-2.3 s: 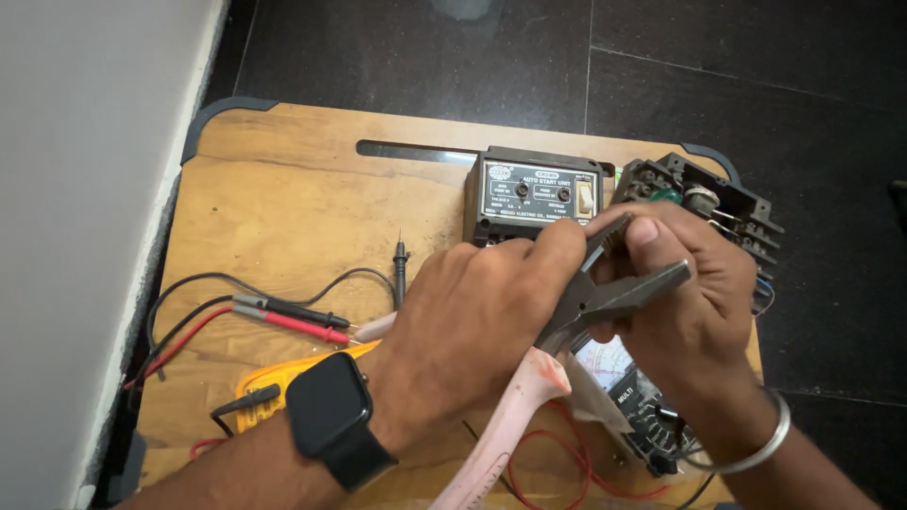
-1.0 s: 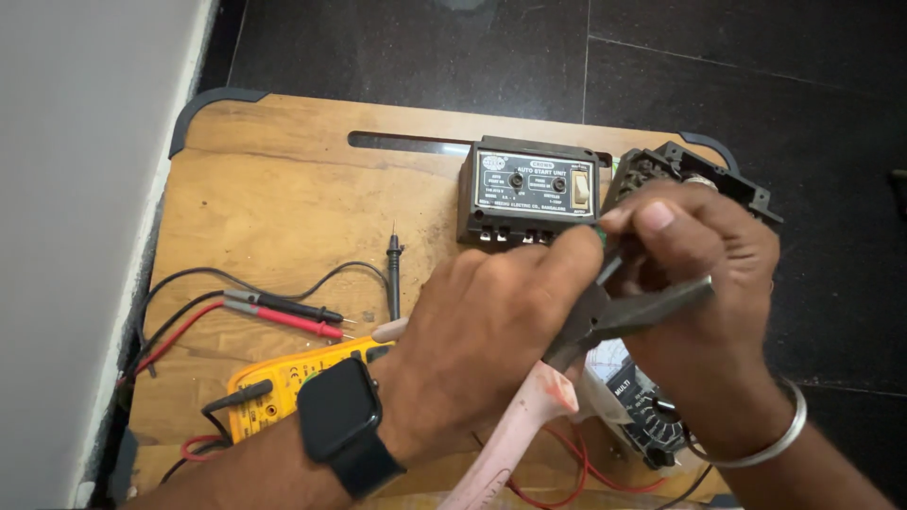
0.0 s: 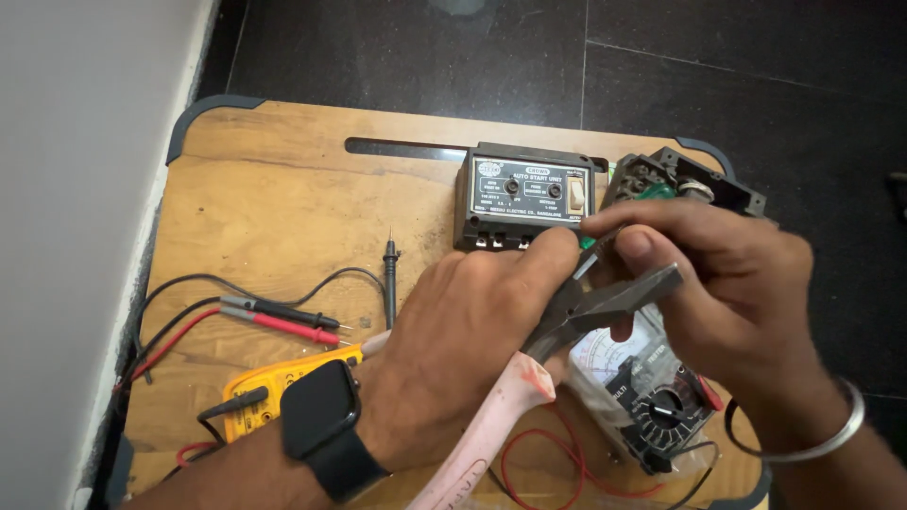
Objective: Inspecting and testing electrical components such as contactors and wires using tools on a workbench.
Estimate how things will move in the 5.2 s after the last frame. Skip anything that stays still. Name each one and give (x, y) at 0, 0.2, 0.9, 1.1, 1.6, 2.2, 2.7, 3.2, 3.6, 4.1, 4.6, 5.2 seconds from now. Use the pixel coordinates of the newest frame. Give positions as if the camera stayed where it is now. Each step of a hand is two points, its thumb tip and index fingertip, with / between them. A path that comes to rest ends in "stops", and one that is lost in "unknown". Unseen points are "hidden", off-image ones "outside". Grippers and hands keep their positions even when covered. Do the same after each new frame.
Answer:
pink-handled pliers: (541, 340) (552, 347) (540, 340) (540, 342) (504, 329) (508, 329) (481, 276) (486, 267) (473, 274) (480, 288) stops
left hand: (589, 335)/(548, 278) (580, 335)/(553, 275) (564, 317)/(542, 274) (561, 304)/(545, 259) (535, 290)/(520, 239) (536, 285)/(523, 235) (508, 225)/(492, 191) (512, 257)/(486, 192) (532, 247)/(496, 194) (540, 255)/(512, 207) (534, 259)/(507, 212) (531, 264)/(506, 215)
right hand: (620, 239)/(595, 226) (635, 230)/(600, 243) (703, 167)/(662, 185) (679, 189)/(650, 209) (651, 224)/(643, 211) (646, 226)/(633, 202) (583, 222)/(572, 206) (582, 228)/(555, 205) (523, 319)/(517, 300) (559, 330)/(563, 333) (534, 331)/(529, 310) (549, 328)/(524, 310)

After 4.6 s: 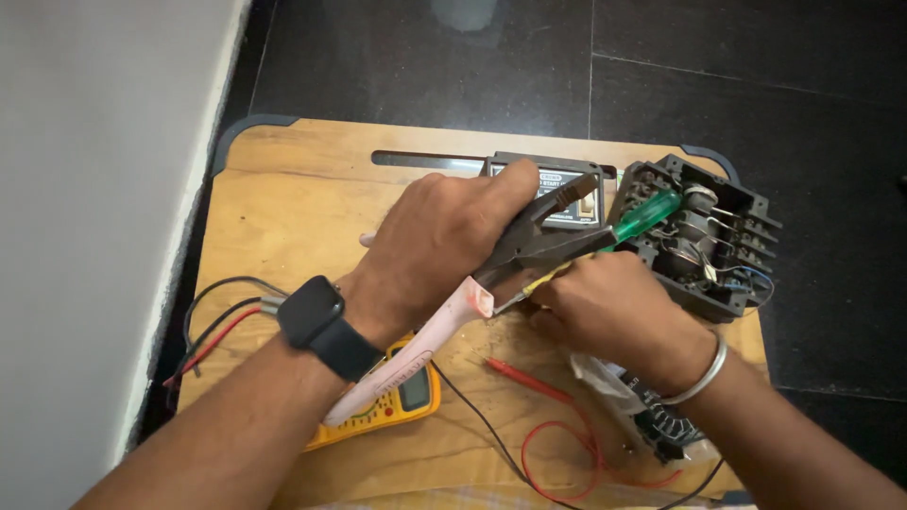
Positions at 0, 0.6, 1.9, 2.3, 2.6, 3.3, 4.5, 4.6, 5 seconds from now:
pink-handled pliers: (490, 271) (491, 273) (492, 260) (490, 259) (492, 264) (496, 275) (523, 290) (530, 286) (535, 311)
small copper contact: hidden (547, 301) hidden hidden hidden (600, 202) hidden hidden hidden
left hand: (537, 245)/(513, 204) (536, 250)/(512, 207) (535, 237)/(514, 193) (534, 241)/(510, 193) (541, 238)/(507, 199) (534, 270)/(522, 220) (569, 248)/(533, 234) (559, 248)/(532, 215) (561, 266)/(548, 243)
right hand: (545, 323)/(540, 304) (557, 317)/(534, 302) (601, 206)/(591, 186) (598, 216)/(584, 196) (585, 240)/(573, 215) (613, 216)/(617, 204) (601, 220)/(585, 201) (602, 194)/(584, 179) (642, 207)/(632, 190)

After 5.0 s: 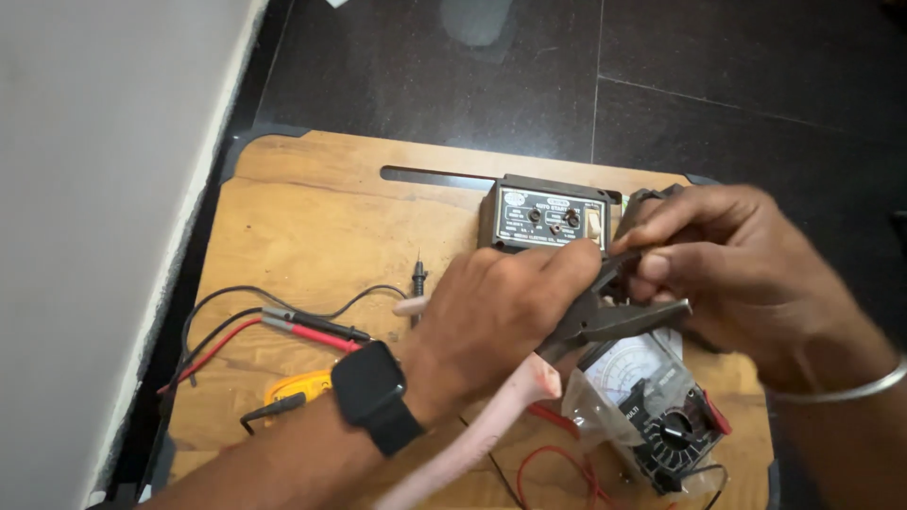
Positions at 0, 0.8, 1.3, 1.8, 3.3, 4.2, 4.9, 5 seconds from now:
pink-handled pliers: (554, 346) (558, 348) (527, 344) (538, 349) (537, 340) (533, 353) stops
small copper contact: hidden hidden hidden (639, 255) hidden (628, 272) stops
left hand: (581, 300)/(570, 276) (584, 291)/(567, 263) (551, 302)/(528, 274) (562, 286)/(545, 269) (554, 270)/(545, 269) (563, 288)/(553, 276) stops
right hand: (665, 243)/(656, 225) (675, 221)/(674, 196) (617, 277)/(610, 226) (636, 274)/(634, 236) (627, 260)/(619, 230) (639, 273)/(623, 245) (644, 288)/(627, 260) (635, 291)/(621, 265)

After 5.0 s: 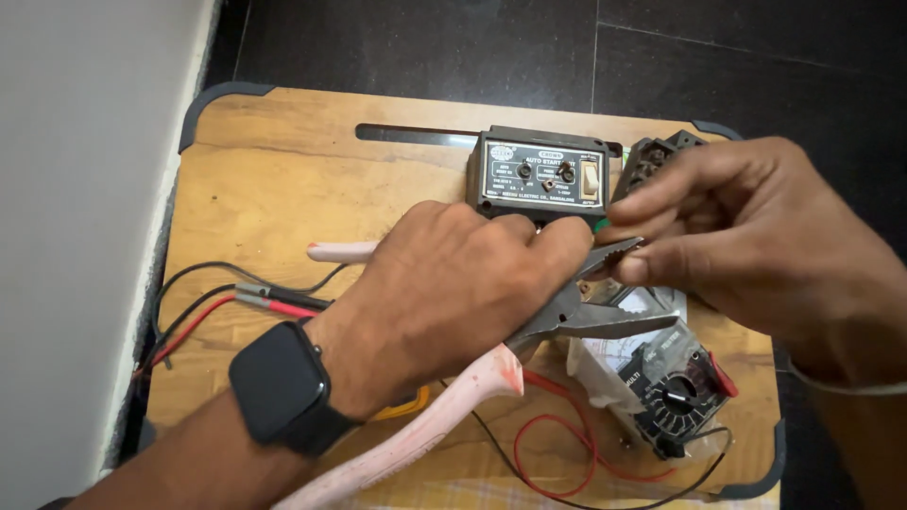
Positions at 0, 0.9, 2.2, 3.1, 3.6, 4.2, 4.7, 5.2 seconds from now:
pink-handled pliers: (519, 340) (509, 341) (495, 308) (494, 300) (494, 309) (479, 279) (481, 289) (479, 292)
small copper contact: (632, 244) (600, 279) (596, 254) (602, 251) (606, 250) (657, 209) (657, 224) (663, 226)
left hand: (554, 266)/(540, 252) (538, 289)/(524, 272) (533, 279)/(521, 252) (529, 275)/(512, 249) (529, 272)/(509, 249) (521, 249)/(499, 224) (527, 270)/(505, 234) (513, 267)/(500, 232)
right hand: (638, 261)/(623, 232) (617, 288)/(599, 259) (599, 258)/(591, 231) (598, 267)/(585, 235) (601, 262)/(592, 228) (645, 192)/(663, 189) (633, 225)/(676, 229) (642, 234)/(678, 222)

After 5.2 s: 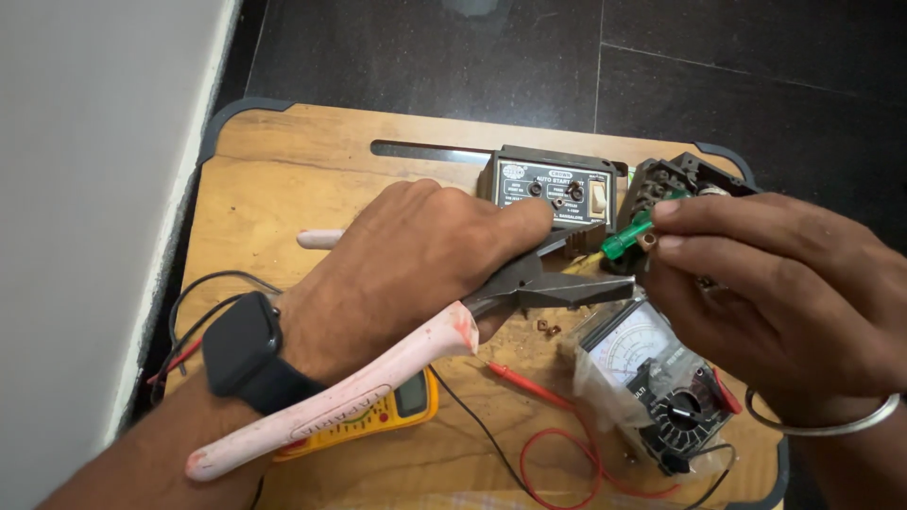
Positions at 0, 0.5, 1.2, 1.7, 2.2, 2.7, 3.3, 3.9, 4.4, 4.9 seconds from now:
pink-handled pliers: (479, 303) (470, 281) (476, 268) (474, 265) (479, 271) (482, 274) (489, 282) (491, 290) (502, 291) (514, 308)
small copper contact: (648, 241) (622, 201) (588, 210) (572, 213) stops
small copper contact: hidden (547, 335) (547, 335) (547, 335) (547, 335) (579, 287) (623, 221) (601, 224) (593, 221) (603, 217)
left hand: (513, 279)/(500, 245) (539, 271)/(500, 228) (529, 263)/(504, 210) (529, 262)/(500, 215) (520, 265)/(503, 217) (519, 250)/(504, 224) (537, 254)/(510, 233) (544, 275)/(513, 236) (544, 258)/(516, 232) (565, 284)/(525, 247)
right hand: (637, 248)/(671, 237) (624, 208)/(649, 206) (618, 226)/(599, 214) (629, 235)/(639, 224) (566, 342)/(560, 325) (560, 333)/(571, 334) (627, 236)/(620, 245) (619, 225)/(608, 227) (595, 229)/(580, 216) (627, 204)/(600, 202)

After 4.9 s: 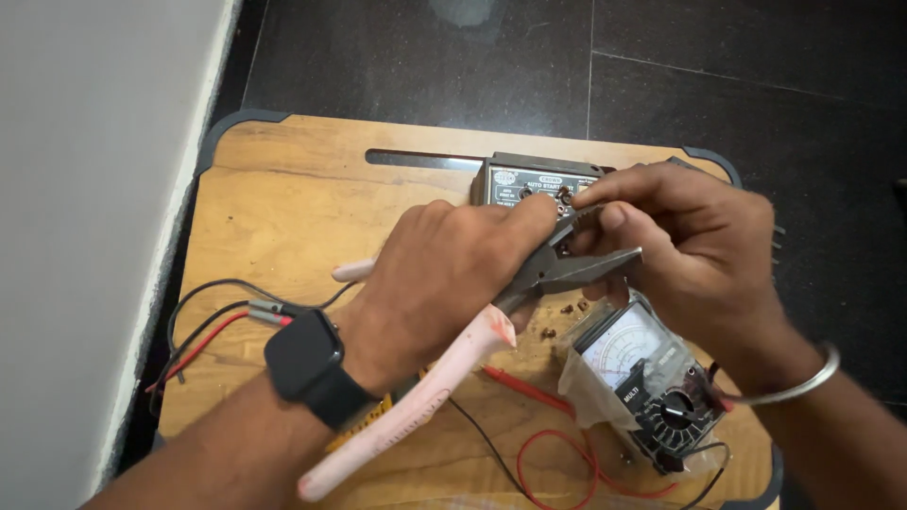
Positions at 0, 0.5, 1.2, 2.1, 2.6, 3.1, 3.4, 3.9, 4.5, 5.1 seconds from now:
pink-handled pliers: (510, 300) (502, 312) (494, 320) (488, 316) stops
small copper contact: (592, 211) (592, 226) (574, 268) (574, 262) (584, 262) (579, 257) (578, 257) (575, 257) (569, 257) (576, 256)
left hand: (557, 277)/(519, 243) (541, 268)/(514, 250) (518, 299)/(506, 290) (518, 311)/(504, 278) (519, 306)/(505, 273) (521, 300)/(511, 269) (508, 314)/(505, 274) (524, 302)/(508, 280) (503, 310)/(506, 270) (509, 307)/(505, 273)
right hand: (613, 201)/(588, 200) (597, 224)/(584, 232) (589, 266)/(581, 261) (587, 265)/(587, 263) (607, 260)/(584, 256) (593, 246)/(587, 250) (583, 267)/(574, 250) (586, 254)/(578, 247) (580, 263)/(576, 248) (589, 253)/(580, 244)

